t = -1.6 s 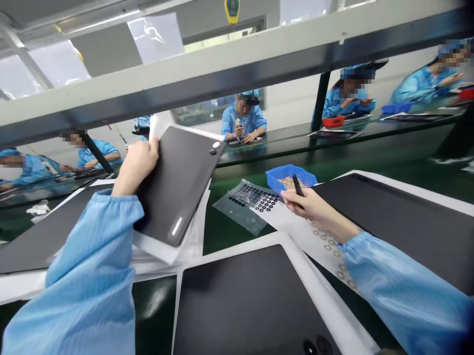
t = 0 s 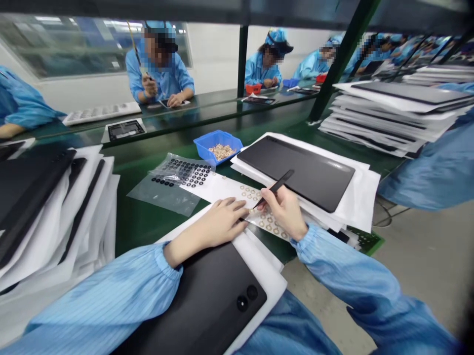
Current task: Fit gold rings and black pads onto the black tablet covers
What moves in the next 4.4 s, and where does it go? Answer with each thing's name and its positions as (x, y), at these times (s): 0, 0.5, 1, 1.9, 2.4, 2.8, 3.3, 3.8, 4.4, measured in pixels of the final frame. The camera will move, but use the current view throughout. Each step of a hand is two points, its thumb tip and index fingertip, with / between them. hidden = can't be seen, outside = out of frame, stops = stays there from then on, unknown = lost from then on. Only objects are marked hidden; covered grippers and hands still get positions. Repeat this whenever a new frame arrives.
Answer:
black tweezers: (273, 189) (282, 257) (281, 257) (289, 262) (289, 258) (290, 257) (289, 255) (288, 259) (294, 265)
left hand: (247, 223)/(250, 214) (229, 285)/(242, 272) (231, 327)/(253, 312) (238, 338)/(255, 303) (242, 336)/(258, 299) (236, 322)/(258, 291) (227, 313)/(258, 296) (235, 319)/(256, 299) (234, 323)/(253, 294)
right hand: (261, 189)/(264, 196) (269, 255)/(270, 269) (267, 256)/(271, 270) (272, 266)/(269, 273) (271, 263)/(268, 272) (274, 266)/(269, 269) (277, 264)/(272, 264) (278, 268)/(272, 265) (278, 274)/(271, 269)

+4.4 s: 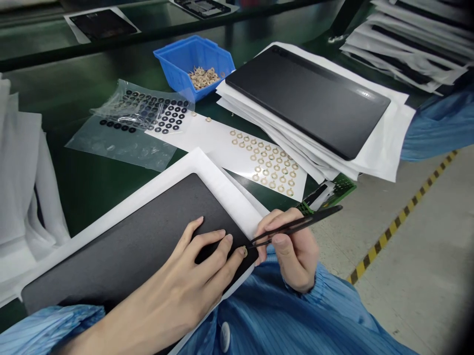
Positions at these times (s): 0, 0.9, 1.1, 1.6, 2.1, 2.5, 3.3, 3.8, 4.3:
black tweezers: (296, 225) (320, 133) outside outside (121, 105) (140, 106) (133, 110) (135, 116) (136, 102)
left hand: (222, 278)/(243, 252) (225, 279)/(237, 259) (226, 283)/(238, 262) (148, 175)/(155, 175) (107, 148)/(103, 148) (65, 137)/(75, 137) unknown
right hand: (275, 234)/(267, 230) (269, 145)/(261, 153) outside outside/(162, 12) (108, 115)/(117, 112) (124, 114)/(129, 110) (117, 114)/(119, 108) (122, 121)/(127, 117) (128, 118)/(133, 117)

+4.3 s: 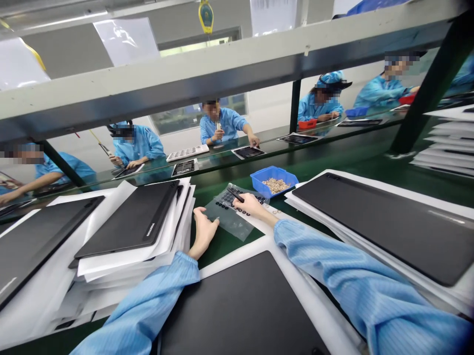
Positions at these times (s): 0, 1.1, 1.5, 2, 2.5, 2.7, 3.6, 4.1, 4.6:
black tweezers: (237, 196) (352, 344) (344, 351) (411, 352) outside outside outside outside outside
left hand: (216, 211)/(212, 208) (289, 336)/(295, 353) (289, 339)/(296, 354) (284, 345)/outside (286, 352)/outside (285, 350)/outside (286, 349)/outside (286, 352)/outside (281, 348)/outside
right hand: (231, 204)/(233, 203) (322, 353)/outside outside (370, 329)/(345, 352) (334, 351)/outside (334, 351)/outside (330, 346)/outside (329, 346)/outside (333, 346)/outside

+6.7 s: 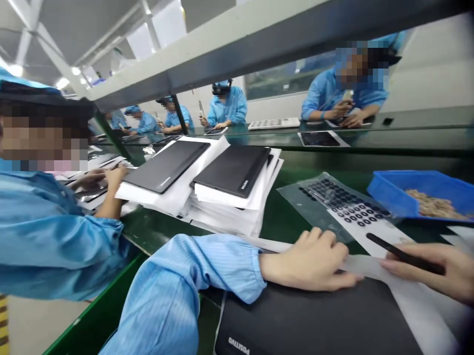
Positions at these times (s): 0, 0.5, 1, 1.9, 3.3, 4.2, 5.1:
black tablet cover with white foam sheet: (311, 320) (316, 304) (361, 289) (228, 165) stops
black tweezers: hidden hidden outside (469, 243) outside hidden hidden
left hand: (366, 284)/(338, 260) (366, 266)/(342, 247) (329, 223)/(295, 222) (293, 184)/(294, 176) (454, 323)/(463, 314) outside outside

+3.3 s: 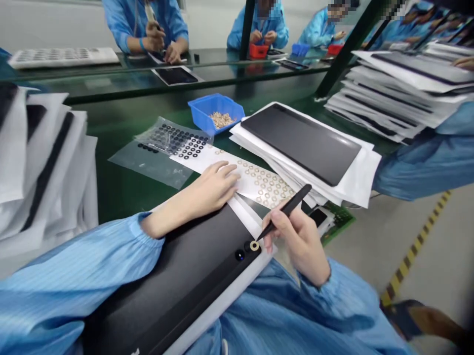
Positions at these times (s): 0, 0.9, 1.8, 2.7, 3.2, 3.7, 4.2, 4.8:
black tweezers: (284, 212) (289, 222) (298, 230) (294, 235) (245, 47) (177, 109) (162, 139) (162, 143)
gold ring: (254, 246) (250, 245) (251, 242) (252, 258) hidden hidden hidden hidden
left hand: (237, 190)/(240, 181) (231, 271)/(250, 260) (238, 266)/(255, 247) (239, 267)/(247, 252) (240, 273)/(247, 256) (149, 160)/(145, 159) (113, 155)/(108, 154) (154, 141)/(157, 145)
right hand: (273, 206)/(271, 222) (271, 221)/(269, 232) (276, 232)/(273, 230) (281, 241)/(275, 243) (220, 61)/(223, 65) (175, 116)/(178, 120) (153, 145)/(155, 140) (150, 146)/(150, 142)

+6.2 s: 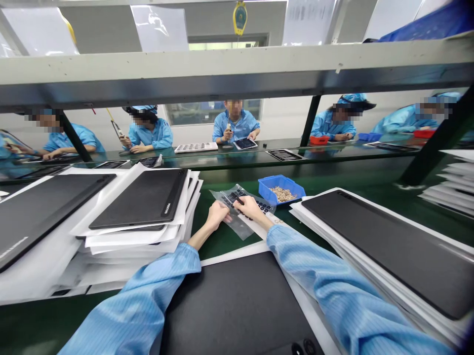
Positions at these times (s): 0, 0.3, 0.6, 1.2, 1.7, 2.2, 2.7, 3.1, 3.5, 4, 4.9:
black tweezers: (239, 201) (245, 191) (255, 200) (335, 327) (323, 333) outside outside outside outside outside outside
round black pad: hidden hidden (251, 219) (309, 342) stops
left hand: (231, 205)/(229, 205) (225, 202)/(218, 197) (234, 216)/(230, 204) (280, 302)/(277, 309) (280, 304)/(276, 309) (283, 342)/(314, 348) (285, 345)/(307, 350) stops
right hand: (231, 202)/(232, 201) (233, 198)/(233, 199) (255, 221)/(257, 223) (309, 342)/(318, 352) (313, 345)/outside (326, 338)/(323, 341) (325, 339)/(331, 353) (321, 336)/(330, 354) (321, 334)/(329, 351) stops

